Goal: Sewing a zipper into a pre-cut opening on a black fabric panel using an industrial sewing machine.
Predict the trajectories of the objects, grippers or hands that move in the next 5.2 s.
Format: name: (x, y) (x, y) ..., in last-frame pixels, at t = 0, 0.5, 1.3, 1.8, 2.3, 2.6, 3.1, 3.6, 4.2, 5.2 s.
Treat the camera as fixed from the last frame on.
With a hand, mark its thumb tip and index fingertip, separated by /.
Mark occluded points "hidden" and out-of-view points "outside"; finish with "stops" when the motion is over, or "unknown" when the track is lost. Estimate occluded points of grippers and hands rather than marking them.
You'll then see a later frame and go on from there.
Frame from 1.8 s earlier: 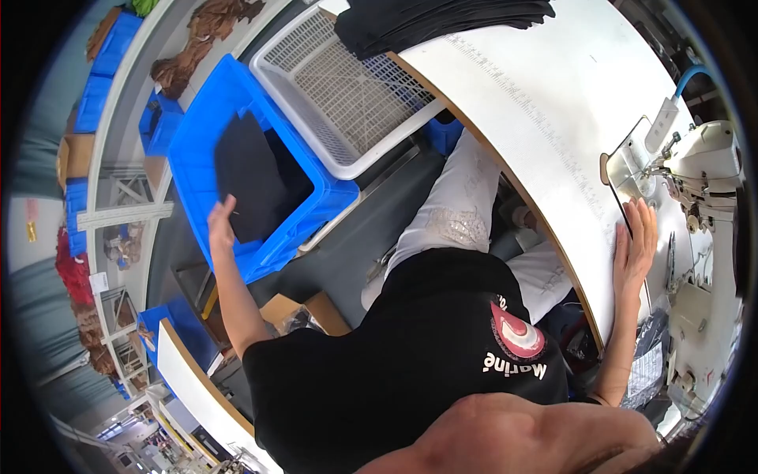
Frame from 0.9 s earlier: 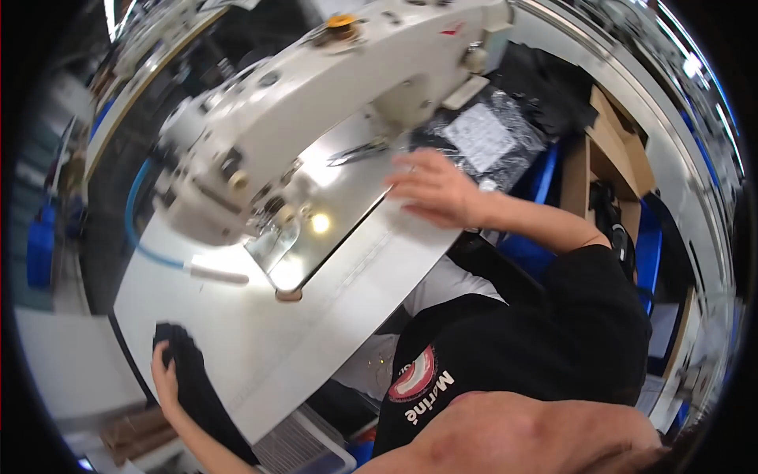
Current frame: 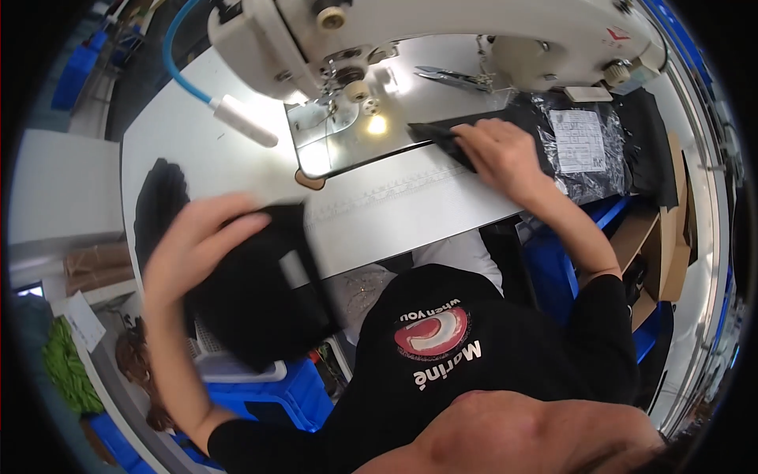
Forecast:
black fabric panel with slit opening: (261, 288) (335, 231) (331, 212) (314, 206) stops
dark gray folded fabric strip: (474, 137) (432, 132) (443, 133) (447, 163) (444, 163) (453, 161) (456, 183) (445, 168) (444, 181) (452, 175)
left hand: (258, 223)/(252, 219) (313, 148)/(301, 152) (320, 164)/(304, 136) (389, 197)/(392, 188) (387, 173)/(394, 165) (396, 211)/(391, 180) (398, 181)/(393, 146) (391, 163)/(390, 134) (384, 158)/(395, 142) (377, 163)/(402, 139)
right hand: (462, 142)/(463, 133) (445, 164)/(429, 150) (476, 160)/(467, 136) (499, 194)/(501, 184) (501, 173)/(492, 155) (456, 244)/(458, 181) (567, 186)/(565, 178) (637, 109)/(632, 96) (430, 143)/(406, 127) (442, 172)/(426, 154)

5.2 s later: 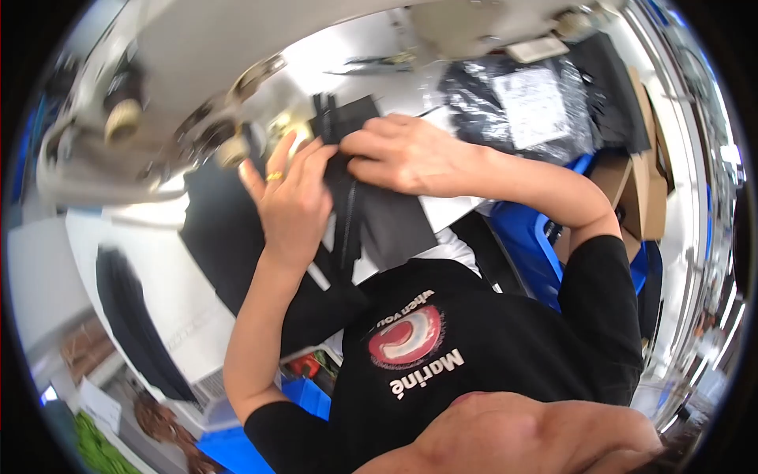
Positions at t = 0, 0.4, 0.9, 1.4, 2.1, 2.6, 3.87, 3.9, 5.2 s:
dark gray folded fabric strip: (386, 199) (386, 199) (382, 184) (382, 189) (372, 176) (376, 180) (381, 194) (381, 193) (388, 200)
black zipper: (343, 196) (331, 180) (341, 180) (350, 193) (347, 195) (359, 189) stops
second black zipper: (353, 213) (557, 93) (570, 75) stops
left hand: (307, 183)/(327, 150) (326, 173)/(323, 150) (311, 181)/(335, 156) (325, 190)/(344, 165) (323, 161)/(319, 147) (318, 156)/(321, 145) (346, 193)/(323, 151) (346, 193)/(323, 151) (339, 178)/(322, 143)
right hand: (380, 178)/(357, 163) (598, 80)/(592, 57) (353, 148)/(340, 124) (348, 147)/(336, 125) (373, 205)/(358, 192) (411, 249)/(404, 242) (351, 166)/(334, 139) stops

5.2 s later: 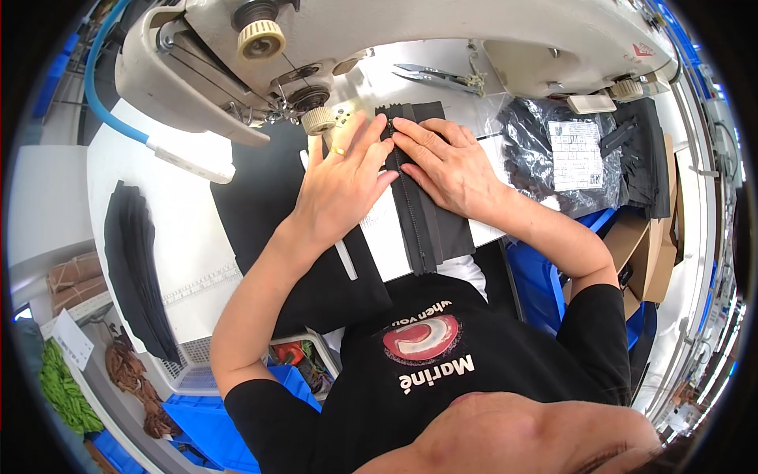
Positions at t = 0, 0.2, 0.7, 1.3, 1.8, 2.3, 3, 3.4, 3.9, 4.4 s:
black fabric panel with slit opening: (282, 219) (282, 219) (292, 222) (292, 231) (298, 233) (297, 235) (297, 235) (295, 235) (284, 230) (303, 234)
dark gray folded fabric strip: (436, 211) (436, 213) (431, 205) (389, 232) stops
black zipper: (405, 194) (405, 194) (402, 193) (335, 209) (337, 207) (337, 209) (337, 207) (338, 208) (330, 198) (335, 212)
left hand: (389, 178)/(384, 141) (392, 174)/(384, 133) (328, 301)/(338, 275) (333, 314)/(338, 285) (343, 311)/(351, 283) (342, 315)/(355, 287) (344, 316)/(357, 288) (352, 323)/(354, 292) (325, 252)/(327, 235) (311, 191)/(304, 172)
right hand: (407, 166)/(399, 137) (407, 167)/(400, 137) (406, 171)/(398, 135) (355, 196)/(334, 168) (360, 193)/(331, 162) (343, 194)/(326, 162) (353, 189)/(325, 160) (354, 190)/(325, 159) (355, 194)/(327, 162) (357, 195)/(337, 167)

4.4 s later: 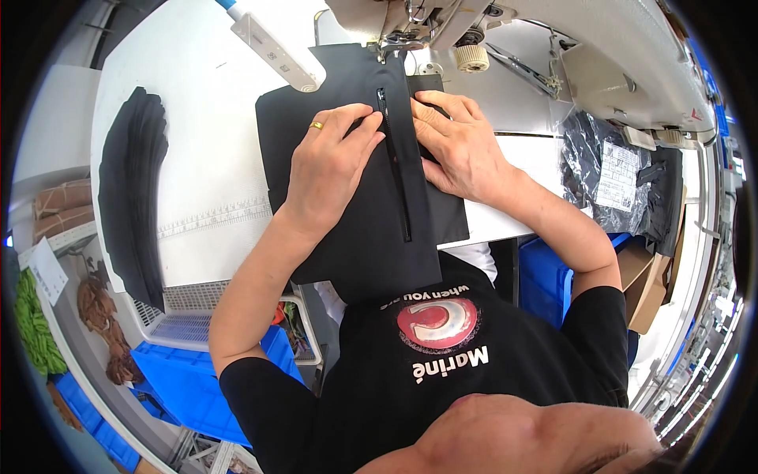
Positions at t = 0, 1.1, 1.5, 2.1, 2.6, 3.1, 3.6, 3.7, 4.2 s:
black fabric panel with slit opening: (358, 180) (359, 185) (358, 179) (365, 175) (368, 164) stops
dark gray folded fabric strip: (445, 201) (447, 201) (446, 196) (450, 200) (452, 183) (457, 173) (449, 145) stops
black zipper: (396, 166) (397, 167) (398, 169) (401, 169) (406, 154) (407, 140) stops
left hand: (377, 136)/(378, 114) (380, 137)/(384, 110) (381, 139)/(379, 111) (386, 143)/(391, 109) (393, 130)/(390, 95) (397, 122)/(393, 84) (393, 117)/(389, 81) (389, 117)/(384, 81) (397, 120)/(389, 84)
right hand: (418, 155)/(409, 120) (416, 154)/(402, 116) (405, 136)/(398, 94) (413, 144)/(409, 94) (412, 129)/(406, 84) (420, 123)/(417, 82) unknown

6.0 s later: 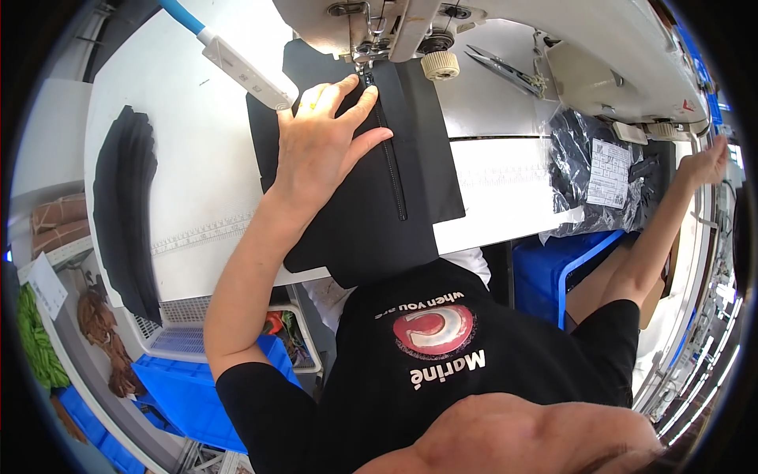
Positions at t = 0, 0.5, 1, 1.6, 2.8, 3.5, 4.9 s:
black fabric panel with slit opening: (353, 168) (358, 169) (356, 168) (355, 162) (341, 148) (328, 122) (331, 125)
dark gray folded fabric strip: (435, 148) (443, 161) (439, 165) (439, 161) (430, 140) (432, 133) (432, 131)
black zipper: (388, 148) (392, 151) (390, 150) (389, 142) (382, 130) (382, 160) (390, 163)
left hand: (387, 134)/(375, 93) (387, 135)/(374, 92) (383, 136)/(373, 94) (384, 130)/(374, 87) (380, 230)/(386, 169) (364, 163)/(352, 145) (352, 178)/(354, 156)
right hand: (716, 135)/(713, 131) (378, 115)/(376, 58) (391, 111)/(384, 86) (393, 99)/(397, 82) (447, 221)/(425, 201) (407, 207)/(393, 194) (409, 225)/(397, 215)

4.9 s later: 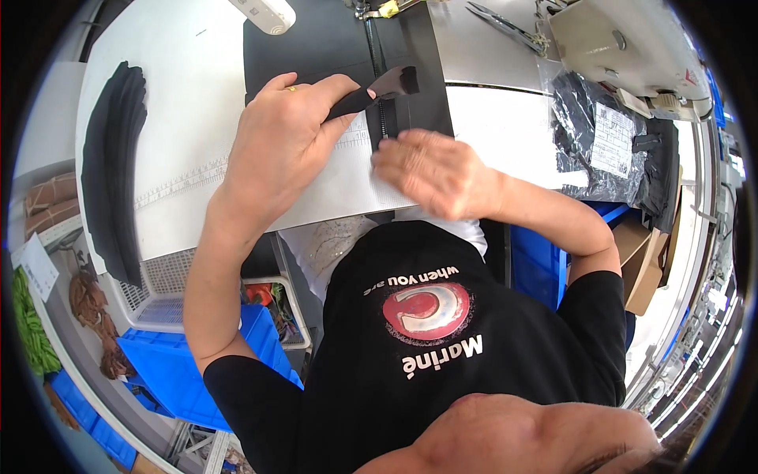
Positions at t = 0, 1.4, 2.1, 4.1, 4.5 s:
black fabric panel with slit opening: (326, 57) (317, 53) (322, 72) (342, 101) (343, 102)
black zipper: (385, 104) (382, 101) (378, 78) (374, 68) (378, 68)
left hand: (344, 110)/(347, 90) (352, 95)/(354, 80) (347, 144)/(364, 110) (360, 92)/(349, 71) (354, 78)/(350, 58)
right hand: (404, 171)/(391, 158) (411, 148)/(395, 133) (406, 171)/(394, 153) (417, 167)/(392, 139) (415, 169)/(390, 139)

